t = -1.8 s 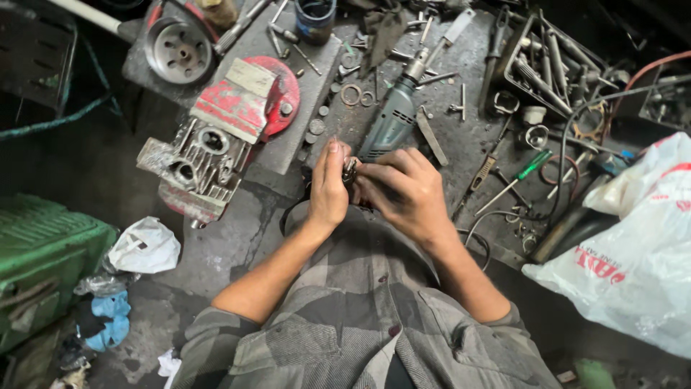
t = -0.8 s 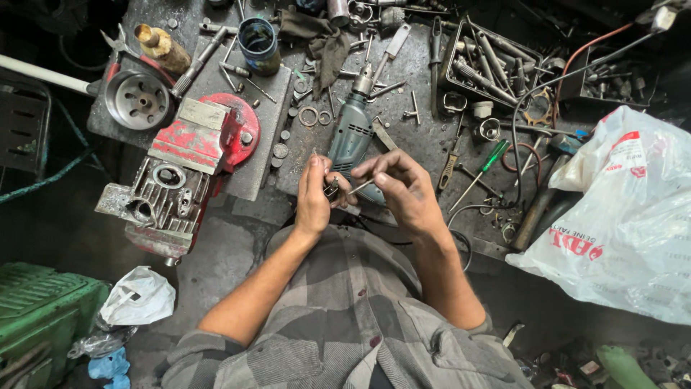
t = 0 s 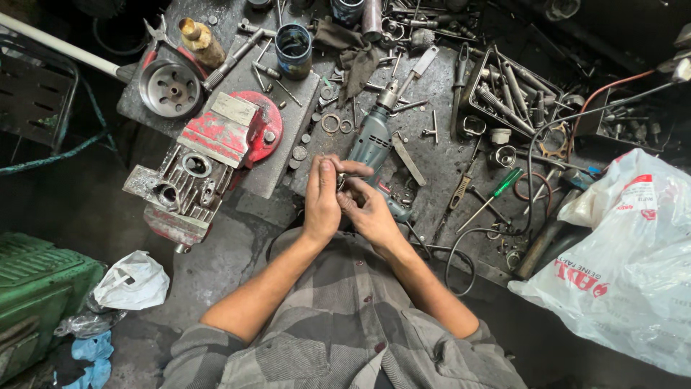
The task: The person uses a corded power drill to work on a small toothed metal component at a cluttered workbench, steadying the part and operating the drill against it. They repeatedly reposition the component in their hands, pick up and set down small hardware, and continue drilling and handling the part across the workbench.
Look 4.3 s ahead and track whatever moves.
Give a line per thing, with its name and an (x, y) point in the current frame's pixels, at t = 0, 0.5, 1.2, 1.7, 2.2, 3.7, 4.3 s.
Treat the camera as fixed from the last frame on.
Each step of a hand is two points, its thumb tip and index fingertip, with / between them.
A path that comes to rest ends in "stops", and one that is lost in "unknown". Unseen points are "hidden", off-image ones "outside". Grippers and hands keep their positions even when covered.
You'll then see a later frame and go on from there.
grey-green corded power drill: (373, 140) (373, 140) (373, 140) (373, 140) (373, 140) (361, 180) (356, 191)
small dark metal component: (341, 180) (346, 182) (351, 177) (340, 169) (299, 86) stops
thin metal bit: hidden hidden hidden hidden hidden (427, 189) (353, 143)
left hand: (325, 162)/(341, 169) (333, 172)/(356, 172) (353, 187)/(341, 142) (348, 175)/(344, 156) (307, 79)/(299, 48) (383, 141)/(370, 124) (373, 164)/(355, 138)
right hand: (336, 194)/(335, 181) (344, 198)/(346, 191) (348, 194)/(349, 187) (345, 186)/(347, 172) (360, 183)/(357, 177) (435, 188)/(434, 181) (361, 141)/(364, 130)

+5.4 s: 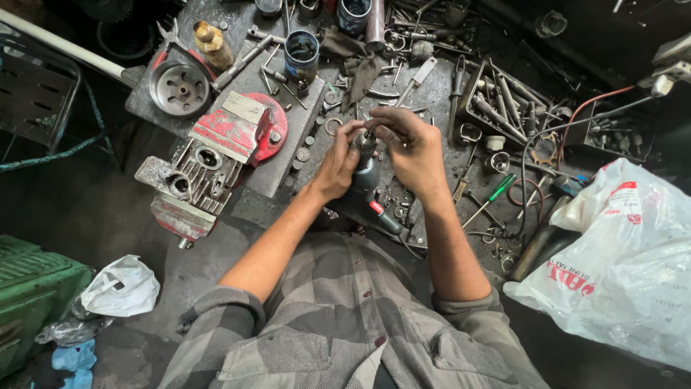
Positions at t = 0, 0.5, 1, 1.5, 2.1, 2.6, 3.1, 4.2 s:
grey-green corded power drill: (365, 175) (368, 173) (369, 175) (369, 177) (369, 176) (365, 181) (364, 183) (353, 188)
thin metal bit: (368, 126) (371, 128) (371, 128) (369, 130) (370, 132) (368, 141) (366, 139) (348, 161)
T-shaped chuck key: (435, 132) (435, 132) (435, 132) (435, 132) (435, 132) (432, 131) (430, 130) (377, 168)
left hand: (366, 145)/(368, 119) (370, 136)/(372, 118) (367, 138)/(370, 121) (376, 147)/(370, 121) (377, 145)/(371, 125) (369, 151)/(373, 130) (372, 168)/(366, 133) (369, 190)/(358, 149)
right hand: (377, 131)/(374, 114) (378, 126)/(386, 103) (377, 125)/(390, 103) (376, 132)/(387, 114) (377, 132)/(390, 121) (416, 119)/(418, 102) (419, 128)/(420, 116) (366, 170)/(373, 148)

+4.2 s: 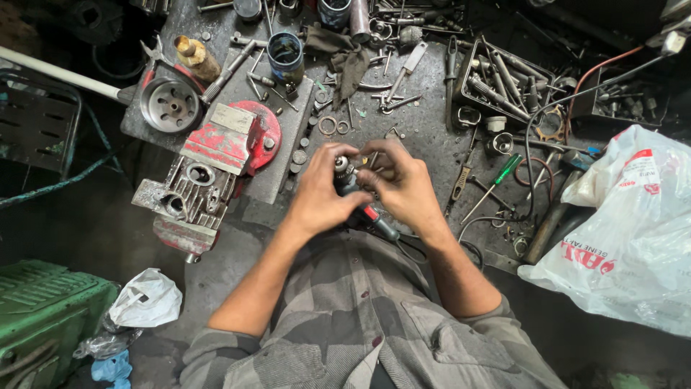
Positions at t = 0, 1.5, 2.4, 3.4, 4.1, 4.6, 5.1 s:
grey-green corded power drill: (349, 188) (331, 177) (361, 192) (367, 196) (360, 153) (361, 165) (366, 188)
thin metal bit: (340, 161) hidden (345, 151) (355, 144) (359, 134) stops
T-shaped chuck key: (370, 165) (339, 189) (358, 182) (351, 169) (356, 158) (355, 162) (358, 164)
flat grey metal bar: (407, 155) (407, 155) (409, 139) (481, 234) (381, 169) (387, 166) (391, 167)
left hand: (364, 189)/(348, 149) (350, 194)/(337, 141) (352, 167)/(353, 148) (363, 159)/(361, 143) (373, 158)/(368, 132) (377, 166)/(367, 124) (375, 167)/(365, 124)
right hand: (360, 169)/(364, 146) (346, 149)/(341, 137) (397, 134)/(406, 131) (436, 204)/(423, 210) (364, 177)/(367, 182) (372, 180)/(373, 182) (378, 166)/(381, 173)

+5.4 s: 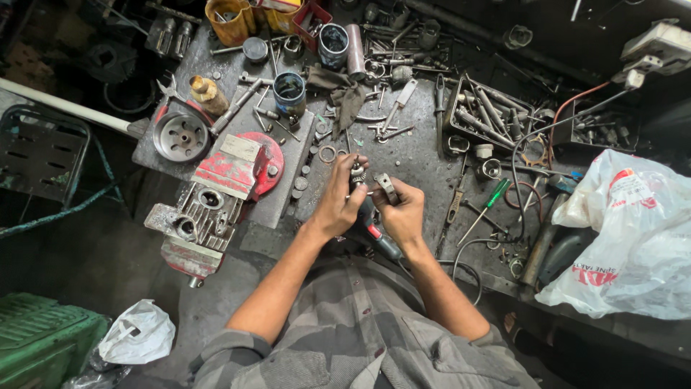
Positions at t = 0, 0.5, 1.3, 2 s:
T-shaped chuck key: (364, 192) (373, 194) (341, 203) (342, 202)
flat grey metal bar: (388, 189) (603, 253) (379, 223) (371, 219)
left hand: (365, 187)/(361, 154) (364, 182)/(360, 163) (349, 186)/(345, 171) (355, 186)/(350, 172)
right hand: (373, 190)/(373, 190) (574, 253)/(555, 227) (377, 222)/(375, 229) (358, 220)/(359, 225)

